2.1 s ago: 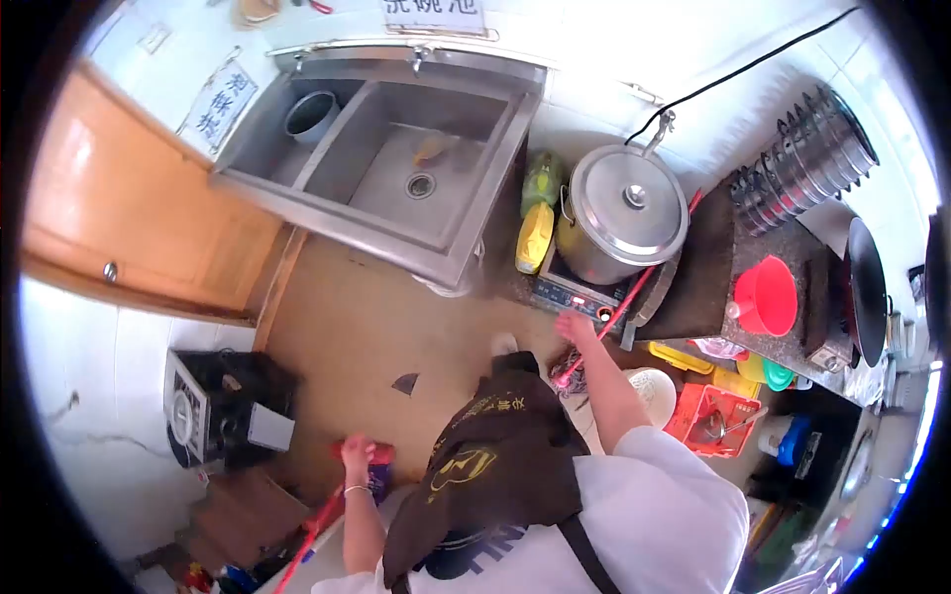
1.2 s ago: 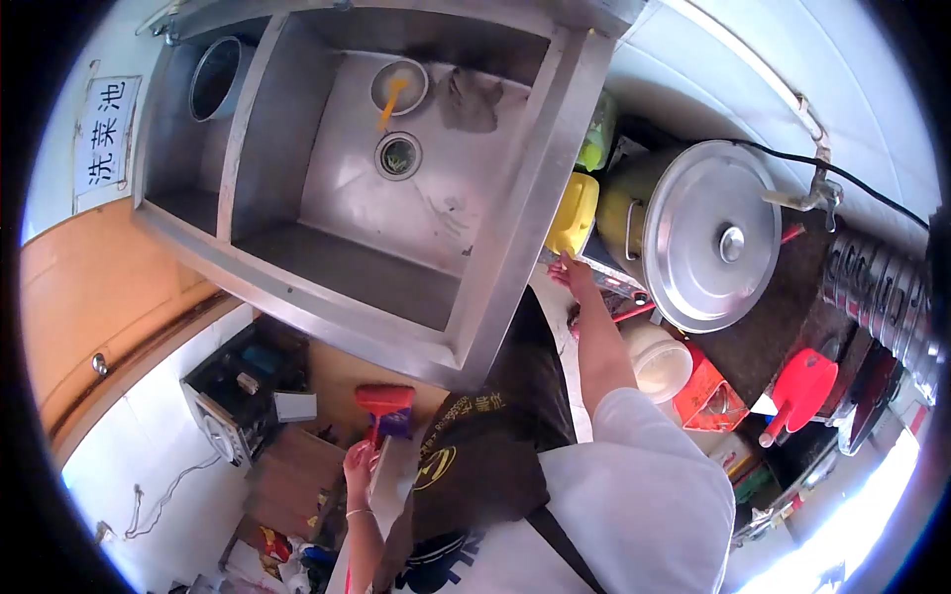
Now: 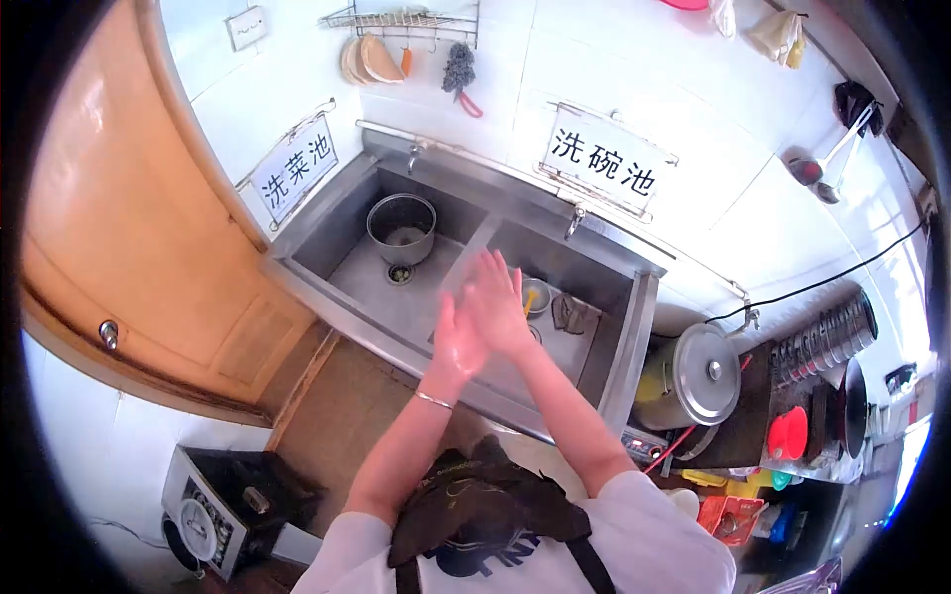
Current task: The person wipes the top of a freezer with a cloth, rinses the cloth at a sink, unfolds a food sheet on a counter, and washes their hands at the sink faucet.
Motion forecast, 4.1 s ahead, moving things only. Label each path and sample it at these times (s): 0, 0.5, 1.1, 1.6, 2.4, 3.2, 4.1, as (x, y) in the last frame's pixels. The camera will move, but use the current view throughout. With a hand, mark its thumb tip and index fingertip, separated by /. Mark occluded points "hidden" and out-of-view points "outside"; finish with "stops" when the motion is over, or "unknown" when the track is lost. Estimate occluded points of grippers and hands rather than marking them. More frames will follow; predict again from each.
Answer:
left hand: (438, 288)/(489, 278) (440, 223)/(458, 209) (372, 181)/(385, 200) (358, 185)/(361, 172) (372, 174)/(382, 165) (387, 163)/(389, 166) (388, 135)/(396, 136)
right hand: (455, 309)/(467, 272) (425, 241)/(445, 208) (347, 204)/(360, 195) (393, 168)/(388, 169) (381, 155)/(377, 156) (359, 160)/(354, 161) (385, 148)/(387, 139)

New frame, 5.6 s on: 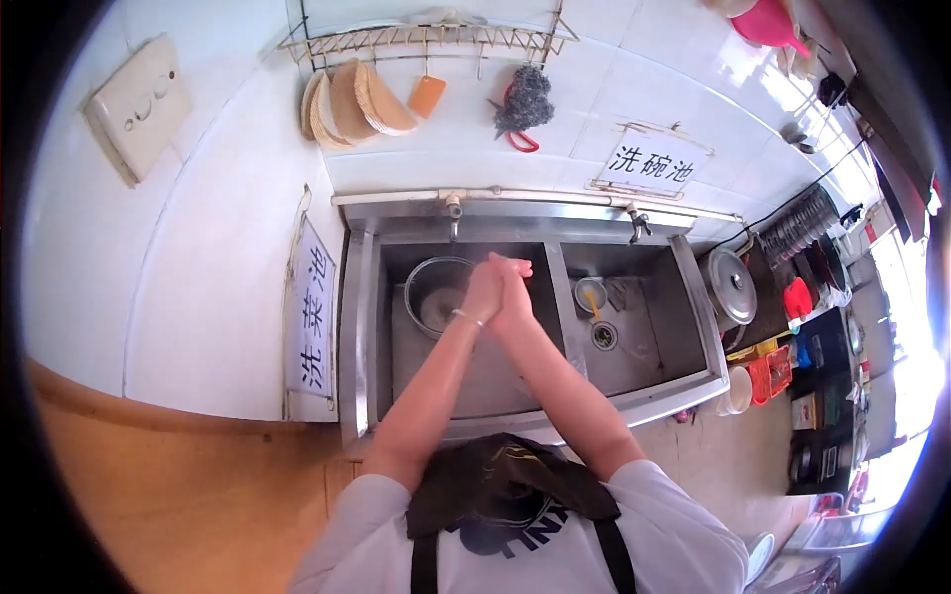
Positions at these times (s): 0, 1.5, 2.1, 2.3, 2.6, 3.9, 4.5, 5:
left hand: (517, 276)/(528, 273) (500, 289)/(503, 283) (480, 281)/(483, 274) (481, 278)/(484, 273) (496, 276)/(499, 276) (494, 286)/(494, 286) (492, 295)/(503, 288) (485, 283)/(488, 280)
right hand: (502, 255)/(490, 259) (499, 289)/(482, 290) (494, 292)/(489, 280) (494, 291)/(489, 281) (505, 283)/(503, 276) (507, 292)/(504, 290) (505, 288)/(495, 292) (503, 287)/(493, 283)

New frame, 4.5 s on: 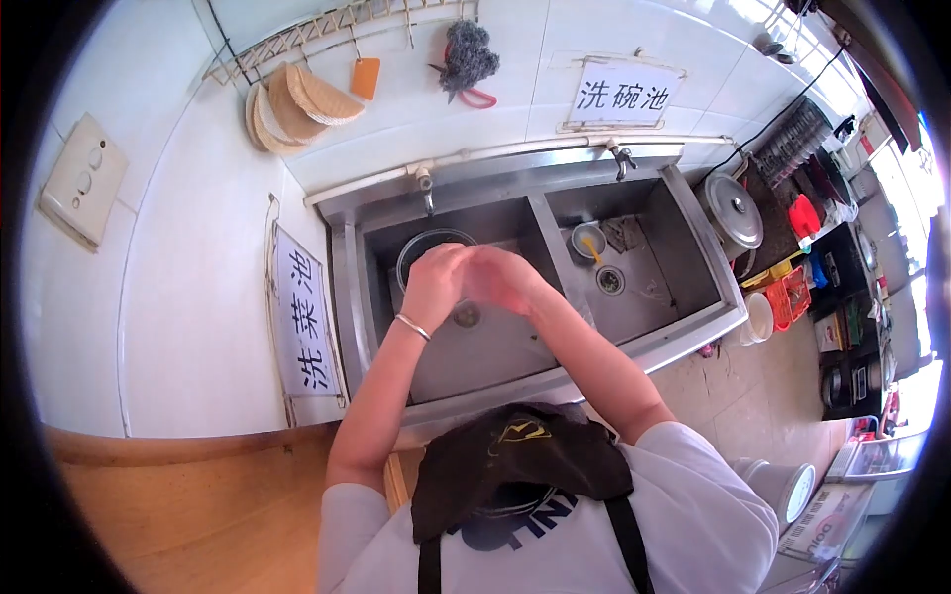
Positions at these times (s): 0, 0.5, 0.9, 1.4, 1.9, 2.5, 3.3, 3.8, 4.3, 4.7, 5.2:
left hand: (462, 262)/(472, 253) (452, 251)/(455, 247) (449, 248)/(450, 241) (450, 239)/(458, 219) (477, 243)/(485, 234) (421, 236)/(432, 250) (473, 264)/(481, 264) (431, 247)/(437, 246) (414, 225)/(428, 221) stops
right hand: (477, 252)/(468, 258) (472, 251)/(462, 249) (471, 247)/(457, 249) (436, 229)/(429, 217) (467, 227)/(461, 222) (447, 253)/(430, 247) (521, 236)/(514, 241) (422, 188)/(432, 185) (422, 191)/(426, 182) (425, 192)/(420, 184) (442, 221)/(438, 226)

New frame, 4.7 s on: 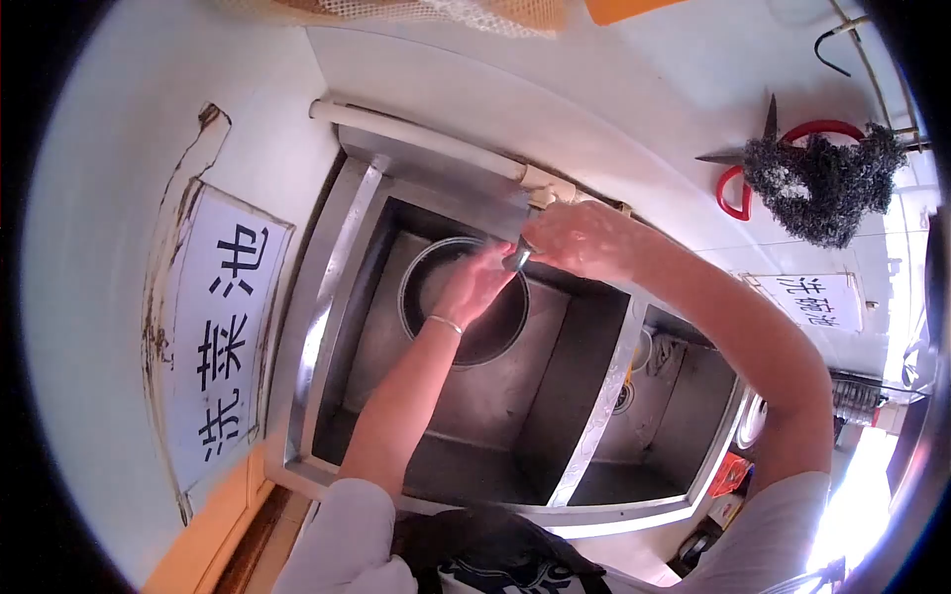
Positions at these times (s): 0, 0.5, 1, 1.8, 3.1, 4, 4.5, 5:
left hand: (489, 245)/(508, 248) (486, 250)/(501, 248) (494, 249)/(514, 252) (470, 254)/(480, 248) (506, 274)/(512, 255) (492, 248)/(514, 264) (468, 250)/(491, 245) (475, 250)/(495, 245)
right hand: (535, 261)/(536, 237) (515, 264)/(504, 261) (495, 224)/(484, 237) (510, 242)/(497, 243) (487, 274)/(473, 267) (495, 243)/(483, 237) (522, 274)/(509, 267) (644, 252)/(577, 239)

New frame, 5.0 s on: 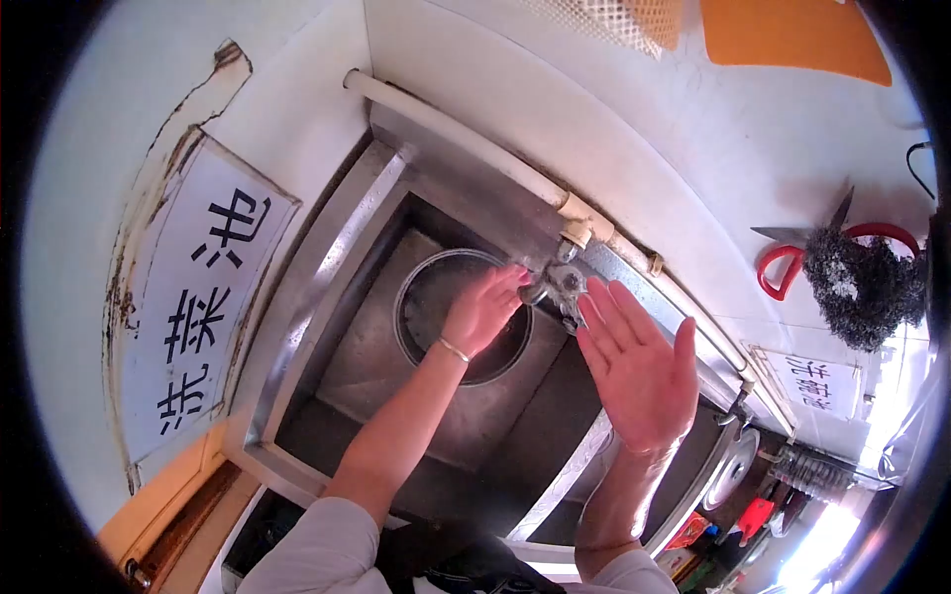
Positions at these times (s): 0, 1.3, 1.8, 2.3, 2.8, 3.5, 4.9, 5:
left hand: (491, 270)/(514, 269) (519, 279)/(520, 279) (485, 265)/(489, 260) (509, 287)/(501, 268) (465, 265)/(502, 254) (559, 427)/(549, 402) (491, 257)/(526, 262) (468, 268)/(506, 269)
right hand: (680, 318)/(612, 289) (501, 284)/(496, 279) (521, 271)/(500, 264) (550, 253)/(494, 224) (536, 262)/(498, 237) (485, 230)/(480, 236) (490, 305)/(471, 288) (516, 278)/(493, 264)

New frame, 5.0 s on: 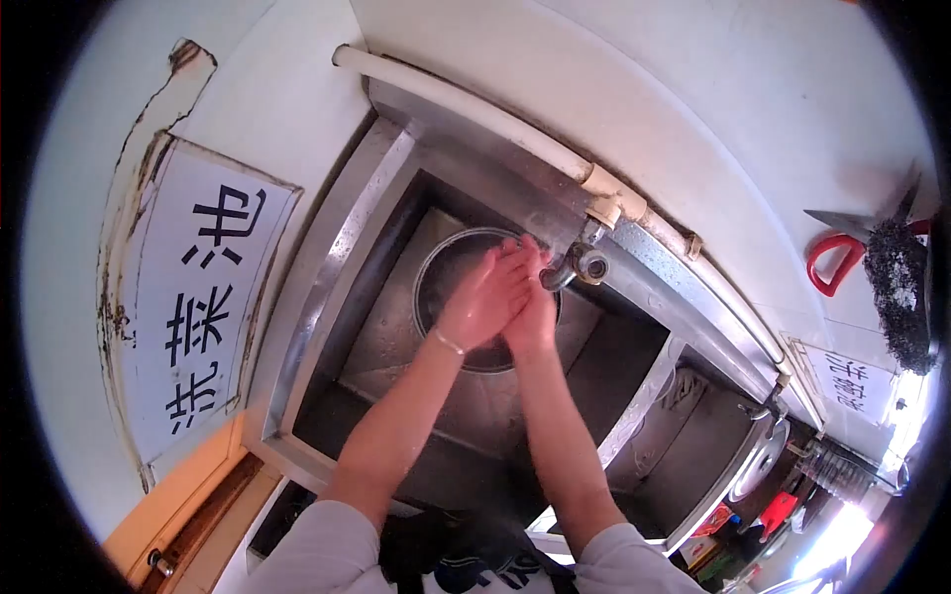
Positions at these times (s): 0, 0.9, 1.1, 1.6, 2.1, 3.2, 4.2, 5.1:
left hand: (485, 251)/(527, 251) (538, 288)/(553, 273) (541, 307)/(555, 291) (545, 256)/(537, 258) (508, 257)/(526, 253) (548, 321)/(552, 309) (587, 424)/(566, 387) (537, 284)/(536, 283)
right hand: (538, 260)/(513, 244) (493, 287)/(517, 260) (506, 287)/(502, 265) (530, 273)/(528, 270) (557, 251)/(540, 242) (526, 220)/(500, 232) (480, 204)/(477, 220) (443, 340)/(424, 309)

